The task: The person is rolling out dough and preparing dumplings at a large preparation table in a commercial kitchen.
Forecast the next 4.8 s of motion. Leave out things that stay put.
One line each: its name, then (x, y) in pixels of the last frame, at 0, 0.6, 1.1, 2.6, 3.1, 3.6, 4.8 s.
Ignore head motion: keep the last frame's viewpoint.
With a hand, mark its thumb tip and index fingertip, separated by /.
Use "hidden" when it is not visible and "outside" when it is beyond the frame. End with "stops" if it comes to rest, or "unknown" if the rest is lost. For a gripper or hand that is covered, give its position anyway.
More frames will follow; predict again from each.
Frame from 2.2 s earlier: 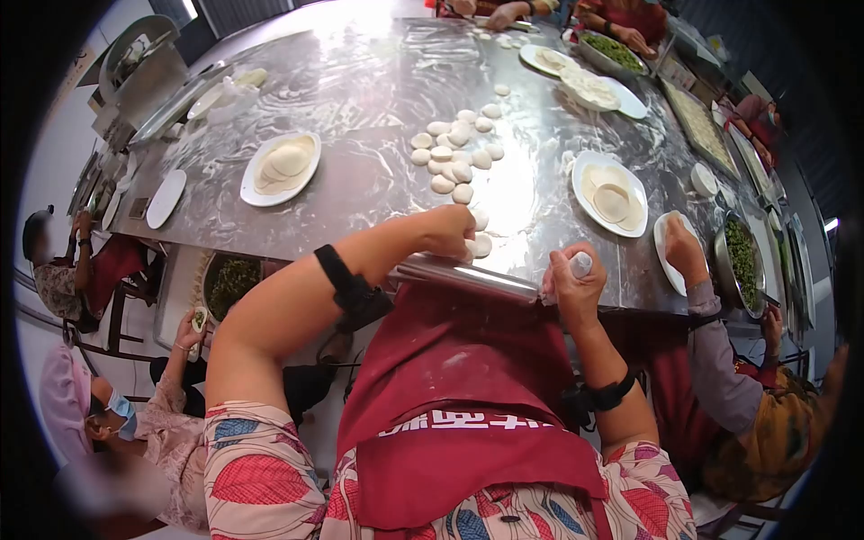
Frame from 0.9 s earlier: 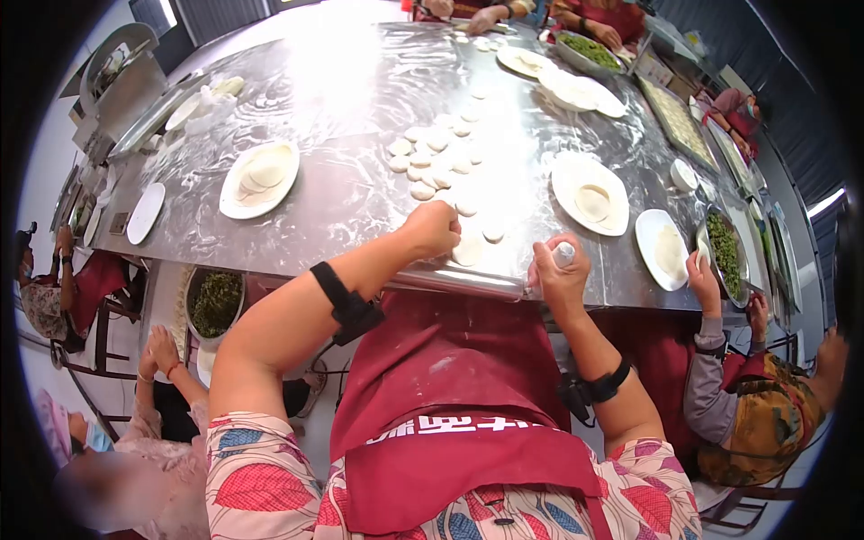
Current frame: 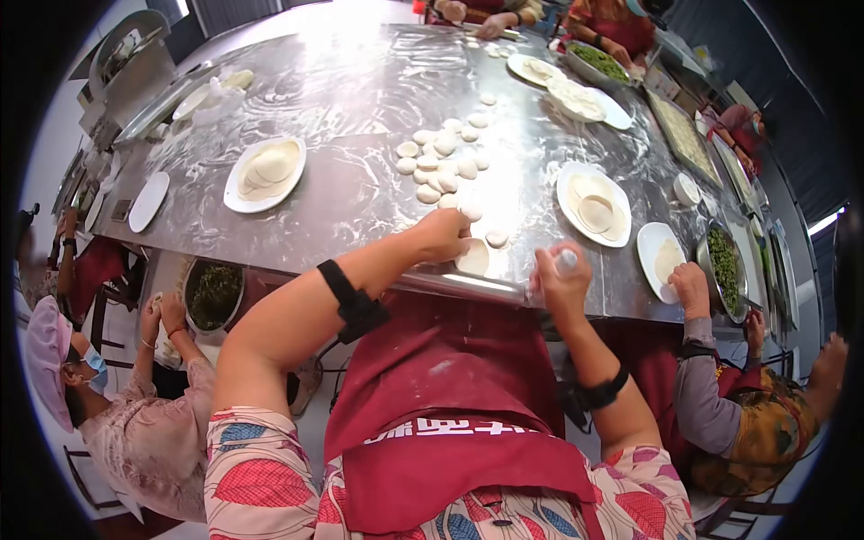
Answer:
steel rolling pin with wrapped handle: (462, 285) (463, 271) (461, 261) (483, 289) (484, 289) (466, 268) (463, 276)
round white dough piece: (471, 256) (478, 251) (479, 245) (527, 235) (594, 205) stops
round white dough piece: (495, 238) (495, 238) (495, 238) (495, 238) (500, 238) (476, 254) (472, 258)
left hand: (468, 248)/(461, 243) (469, 246)/(464, 245) (472, 242)/(468, 241) (546, 215)/(544, 213) (502, 243)/(503, 221) (477, 248)/(475, 242) (461, 247)/(463, 242)
right hand: (536, 250)/(547, 256) (534, 224)/(546, 232) (531, 209)/(542, 219) (537, 268)/(547, 275) (537, 270)/(548, 275) (534, 227)/(544, 234) (535, 237)/(546, 244)

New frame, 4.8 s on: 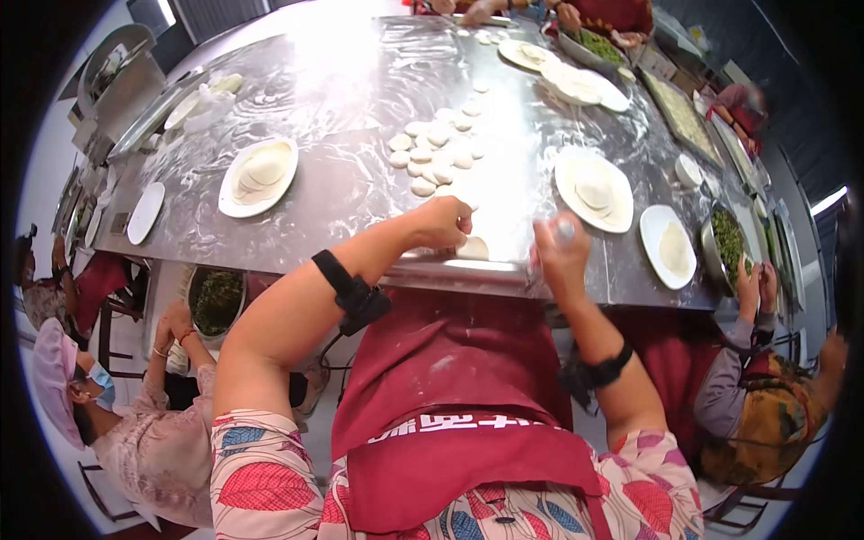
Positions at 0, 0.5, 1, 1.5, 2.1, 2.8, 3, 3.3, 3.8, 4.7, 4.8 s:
steel rolling pin with wrapped handle: (462, 270) (459, 256) (458, 248) (459, 245) (462, 255) (461, 272) (456, 239) (471, 280) (480, 280) (462, 254) (461, 267)
round white dough piece: (471, 250) (476, 242) (476, 234) (477, 232) (483, 237) (472, 245) (468, 248) (485, 246) (591, 185) stops
round white dough piece: hidden hidden hidden hidden hidden (469, 201) (469, 201) (469, 201) (506, 191) (466, 236) (462, 243)
left hand: (460, 239)/(462, 235) (465, 238)/(463, 234) (470, 231)/(465, 227) (475, 228)/(468, 227) (477, 230)/(471, 229) (463, 238)/(464, 230) (468, 220)/(459, 221) (496, 231)/(489, 227) (513, 190)/(511, 182) (466, 234)/(462, 226) (456, 235)/(454, 230)
right hand: (534, 227)/(545, 233) (530, 201)/(541, 209) (526, 191)/(538, 197) (520, 182)/(532, 189) (528, 200)/(541, 207) (536, 227)/(547, 233) (518, 178)/(530, 185) (535, 257)/(547, 262) (537, 264)/(548, 268) (526, 201)/(539, 205) (532, 219)/(544, 222)

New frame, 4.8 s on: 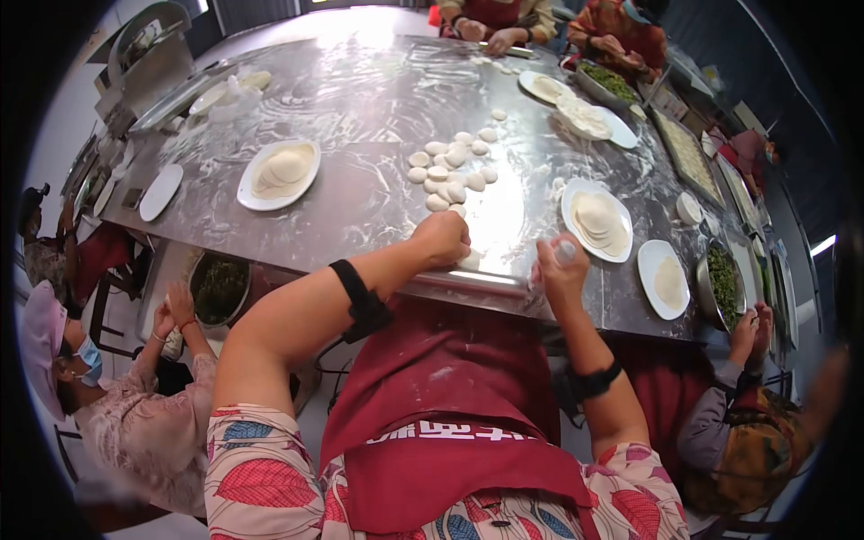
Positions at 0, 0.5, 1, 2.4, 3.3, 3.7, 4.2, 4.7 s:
steel rolling pin with wrapped handle: (467, 281) (467, 289) (467, 290) (473, 294) (470, 270) (465, 263) (472, 301) (465, 251)
round white dough piece: (468, 261) (475, 265) (482, 267) (486, 260) (483, 257) (479, 253) (512, 266) (482, 261)
left hand: (465, 252)/(463, 247) (469, 251)/(467, 247) (470, 256)/(469, 253) (475, 256)/(466, 251) (482, 248)/(477, 247) (479, 252)/(474, 247) (514, 253)/(507, 246) (488, 234)/(480, 236)
right hand: (537, 242)/(548, 246) (540, 255)/(551, 262) (540, 250)/(549, 257) (544, 263)/(552, 268) (536, 226)/(548, 237) (532, 213)/(543, 221) (541, 279)/(550, 286) (524, 193)/(534, 201)

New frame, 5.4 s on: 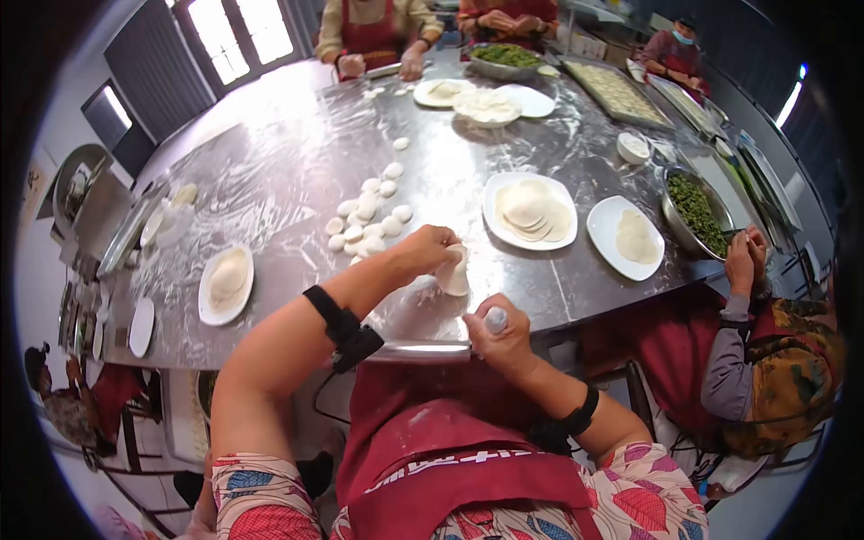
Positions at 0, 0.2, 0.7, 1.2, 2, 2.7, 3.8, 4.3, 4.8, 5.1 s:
steel rolling pin with wrapped handle: (413, 351) (414, 346) (401, 327) (388, 319) (388, 311) (384, 319) (387, 319) (400, 330) (404, 323) (405, 334)
round white dough piece: (454, 271) (527, 215) stops
round white dough piece: (378, 266) (378, 266) (378, 266) (378, 266) (378, 266) (378, 266) (379, 268) (409, 301) stops
left hand: (461, 259)/(461, 253) (501, 196)/(500, 196) (406, 335)/(403, 308) (390, 336)/(382, 309) (394, 325)/(386, 307) (390, 331)/(381, 308) (381, 244)/(372, 228) (401, 294)/(405, 286) (396, 301)/(388, 299) (395, 295)/(394, 289)
right hand: (466, 316)/(478, 320) (462, 313)/(476, 314) (447, 271)/(463, 275) (518, 130)/(518, 112) (495, 107)/(504, 101) (405, 222)/(407, 224) (455, 280)/(459, 269) (461, 278)/(469, 275) (455, 261)/(465, 254) (464, 275)/(473, 268)

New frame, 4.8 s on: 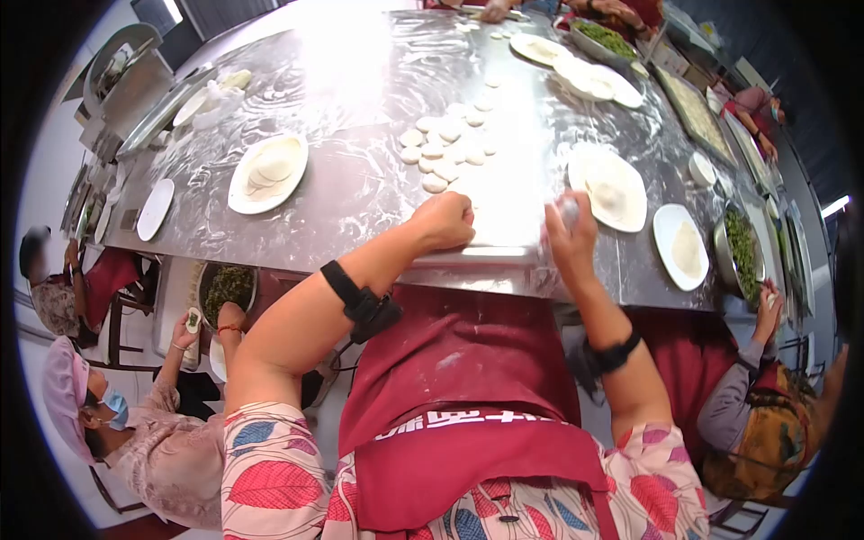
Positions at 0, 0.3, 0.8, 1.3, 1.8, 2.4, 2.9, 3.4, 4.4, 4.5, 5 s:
steel rolling pin with wrapped handle: (475, 255) (472, 267) (472, 267) (474, 261) (471, 260) (471, 237) (469, 239) (467, 240) (494, 266) (484, 269) (475, 269)
round white dough piece: (474, 239) (478, 237) (486, 236) (485, 237) (487, 238) (486, 242) (484, 225) (475, 225) (612, 168) stops
round white dough piece: (487, 148) (487, 148) (487, 148) (487, 148) (487, 148) (487, 148) (487, 148) (487, 148) (497, 153) (498, 159) (480, 244)
left hand: (468, 230)/(459, 227) (468, 225)/(467, 218) (469, 229)/(472, 226) (477, 233)/(472, 231) (476, 233)/(472, 231) (484, 220)/(481, 219) (478, 218)/(473, 215) (470, 222)/(464, 219) (490, 161)/(499, 154) (493, 159)/(500, 154) (482, 232)/(481, 226)
right hand: (547, 209)/(559, 205) (552, 225)/(563, 220) (549, 224)/(562, 220) (548, 220)/(561, 219) (549, 213)/(561, 211) (539, 180)/(551, 177) (535, 178)/(549, 172) (534, 178)/(549, 174) (554, 242)/(571, 236) (552, 239)/(568, 235) (549, 228)/(563, 226)

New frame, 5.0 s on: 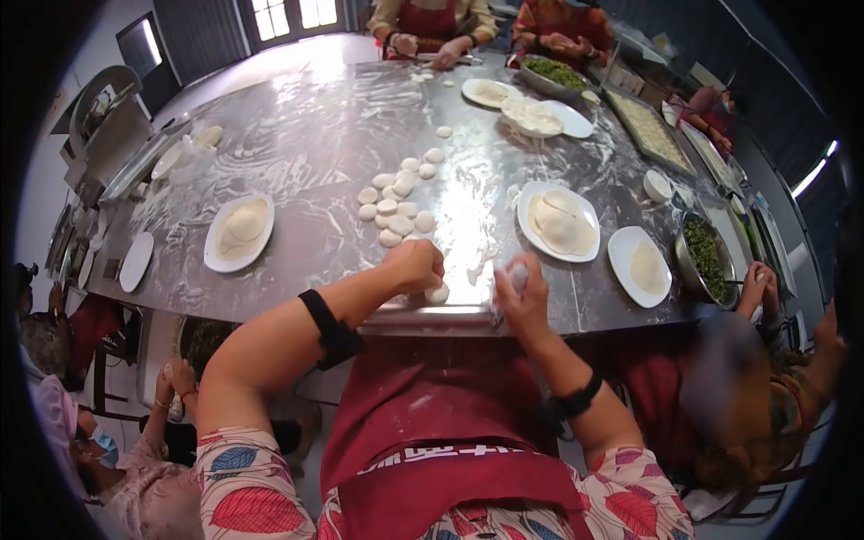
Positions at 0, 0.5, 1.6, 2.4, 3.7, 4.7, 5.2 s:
steel rolling pin with wrapped handle: (429, 316) (428, 300) (428, 291) (430, 301) (428, 319) (447, 313) (430, 319)
round white dough piece: (436, 292) (427, 288) (436, 280) (444, 284) (437, 287) (585, 224) (585, 224)
left hand: (436, 281)/(435, 275) (427, 282)/(428, 279) (437, 272)/(432, 270) (436, 279)/(431, 281) (425, 276)/(427, 275) (506, 205)/(501, 195) (430, 219)/(433, 215)
right hand: (496, 271)/(509, 267) (494, 246)/(507, 239) (484, 232)/(498, 219) (491, 247)/(506, 239) (497, 278)/(513, 268) (498, 288)/(516, 275) (497, 282)/(513, 276)

